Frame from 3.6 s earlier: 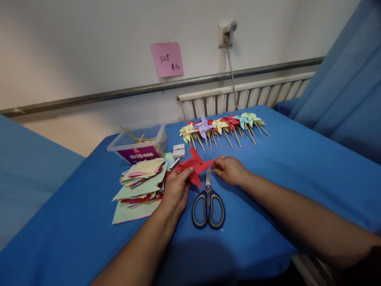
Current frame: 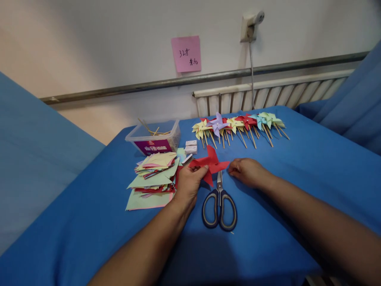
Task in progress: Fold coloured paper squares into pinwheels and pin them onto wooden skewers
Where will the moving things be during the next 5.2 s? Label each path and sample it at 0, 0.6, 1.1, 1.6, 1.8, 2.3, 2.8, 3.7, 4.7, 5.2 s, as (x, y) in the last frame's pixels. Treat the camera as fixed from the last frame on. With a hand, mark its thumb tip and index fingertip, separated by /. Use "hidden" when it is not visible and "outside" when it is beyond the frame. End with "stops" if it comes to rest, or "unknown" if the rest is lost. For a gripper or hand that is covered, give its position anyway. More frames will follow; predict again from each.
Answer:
red paper pinwheel: (210, 165) (212, 167) (214, 167) (215, 167) (215, 166) (215, 166) (216, 167) (217, 169) (216, 165) (218, 161)
left hand: (210, 166)/(208, 161) (214, 169)/(212, 165) (216, 170)/(214, 168) (217, 170)/(214, 170) (217, 170)/(216, 170) (217, 171)/(214, 169) (217, 172)/(214, 170) (217, 174)/(215, 172) (217, 170)/(210, 164) (222, 177)/(219, 164)
right hand: (234, 172)/(232, 176) (220, 172)/(218, 172) (221, 169)/(219, 171) (222, 170)/(219, 171) (221, 170)/(220, 171) (220, 169)/(220, 165) (218, 171)/(218, 169) (219, 171)/(220, 170) (218, 168)/(216, 164) (225, 165)/(221, 164)

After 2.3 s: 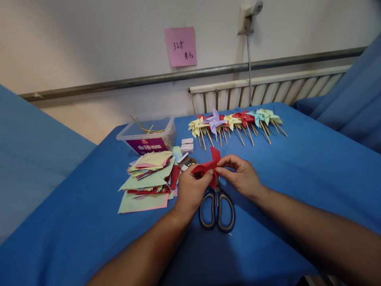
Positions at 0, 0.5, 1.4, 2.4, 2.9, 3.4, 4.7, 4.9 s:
red paper pinwheel: (211, 166) (213, 167) (214, 169) (213, 165) (215, 161) (206, 158) (212, 175) (213, 175)
left hand: (214, 171)/(211, 169) (213, 172)/(211, 170) (214, 174)/(212, 173) (214, 171)/(206, 164) (219, 178)/(216, 164) (214, 171)/(210, 161) (216, 173)/(217, 175) (217, 174)/(216, 175)
right hand: (217, 169)/(217, 165) (215, 171)/(215, 169) (216, 171)/(217, 170) (215, 168)/(213, 164) (223, 165)/(218, 163) (215, 172)/(208, 162) (215, 170)/(218, 166) (215, 170)/(218, 167)

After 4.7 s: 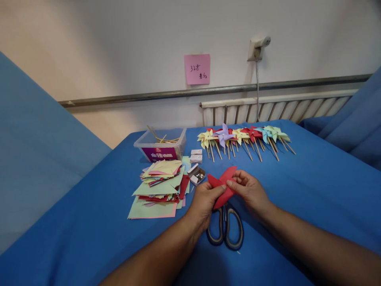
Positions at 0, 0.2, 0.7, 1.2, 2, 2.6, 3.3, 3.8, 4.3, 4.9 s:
red paper pinwheel: (224, 186) (224, 187) (225, 187) (225, 189) (224, 190) (209, 186) (216, 179) (209, 174) (215, 176) (211, 176)
wooden skewer: hidden hidden hidden hidden hidden hidden (223, 166) (229, 181) (226, 181) (227, 201)
left hand: (228, 185)/(228, 187) (228, 185)/(227, 187) (227, 186)/(227, 188) (225, 188)/(226, 189) (225, 189)/(225, 189) (223, 186)/(223, 190) (218, 180)/(216, 180) (210, 175)/(207, 175) (221, 179)/(221, 179) (216, 177)/(215, 177)
right hand: (227, 181)/(229, 178) (227, 182)/(229, 179) (228, 181)/(231, 181) (232, 176)/(232, 177) (225, 158)/(226, 153) (165, 148)/(159, 145) (237, 162)/(240, 170) (236, 176)/(243, 177) (228, 179)/(226, 178) (220, 185)/(221, 189)

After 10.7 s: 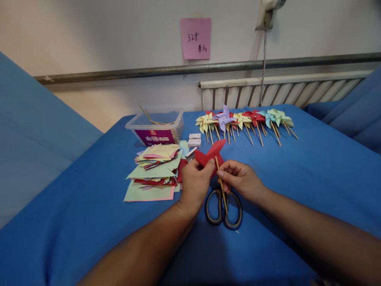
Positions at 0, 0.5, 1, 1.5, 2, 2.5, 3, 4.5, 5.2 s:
red paper pinwheel: (211, 158) (212, 158) (212, 158) (214, 156) (222, 153) (220, 158) (215, 159) (220, 165) (223, 167)
wooden skewer: (221, 185) (222, 185) (221, 186) (223, 183) (226, 178) (229, 186) (223, 186) (218, 194) (220, 195)
left hand: (216, 160)/(215, 163) (216, 160)/(215, 163) (217, 161)/(215, 165) (218, 161)/(217, 163) (216, 160)/(220, 154) (212, 153)/(212, 152) (213, 157)/(211, 156) (221, 162)/(219, 161) (223, 164)/(221, 163)
right hand: (217, 173)/(220, 175) (217, 172)/(219, 175) (216, 172)/(221, 176) (217, 170)/(222, 175) (224, 160)/(225, 164) (222, 169)/(215, 167) (218, 174)/(217, 175) (224, 164)/(225, 166) (230, 154)/(229, 162)

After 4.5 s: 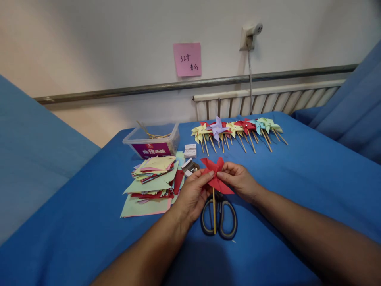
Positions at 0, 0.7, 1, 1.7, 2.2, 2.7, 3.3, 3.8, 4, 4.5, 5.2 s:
red paper pinwheel: (215, 175) (218, 177) (218, 177) (213, 177) (209, 172) (207, 172) (210, 174) (211, 177) stops
left hand: (215, 173)/(214, 171) (217, 174)/(216, 174) (219, 174)/(213, 179) (213, 171)/(211, 170) (209, 169)/(207, 169) (211, 170)/(208, 167) (213, 171)/(213, 169) (215, 173)/(213, 170) (215, 173)/(214, 170) (217, 176)/(217, 173) (217, 175)/(217, 173)
right hand: (218, 174)/(220, 175) (224, 164)/(223, 171) (226, 164)/(223, 155) (213, 189)/(213, 163) (214, 187)/(217, 165) (216, 183)/(217, 178) (217, 179)/(217, 176) (219, 174)/(220, 177) stops

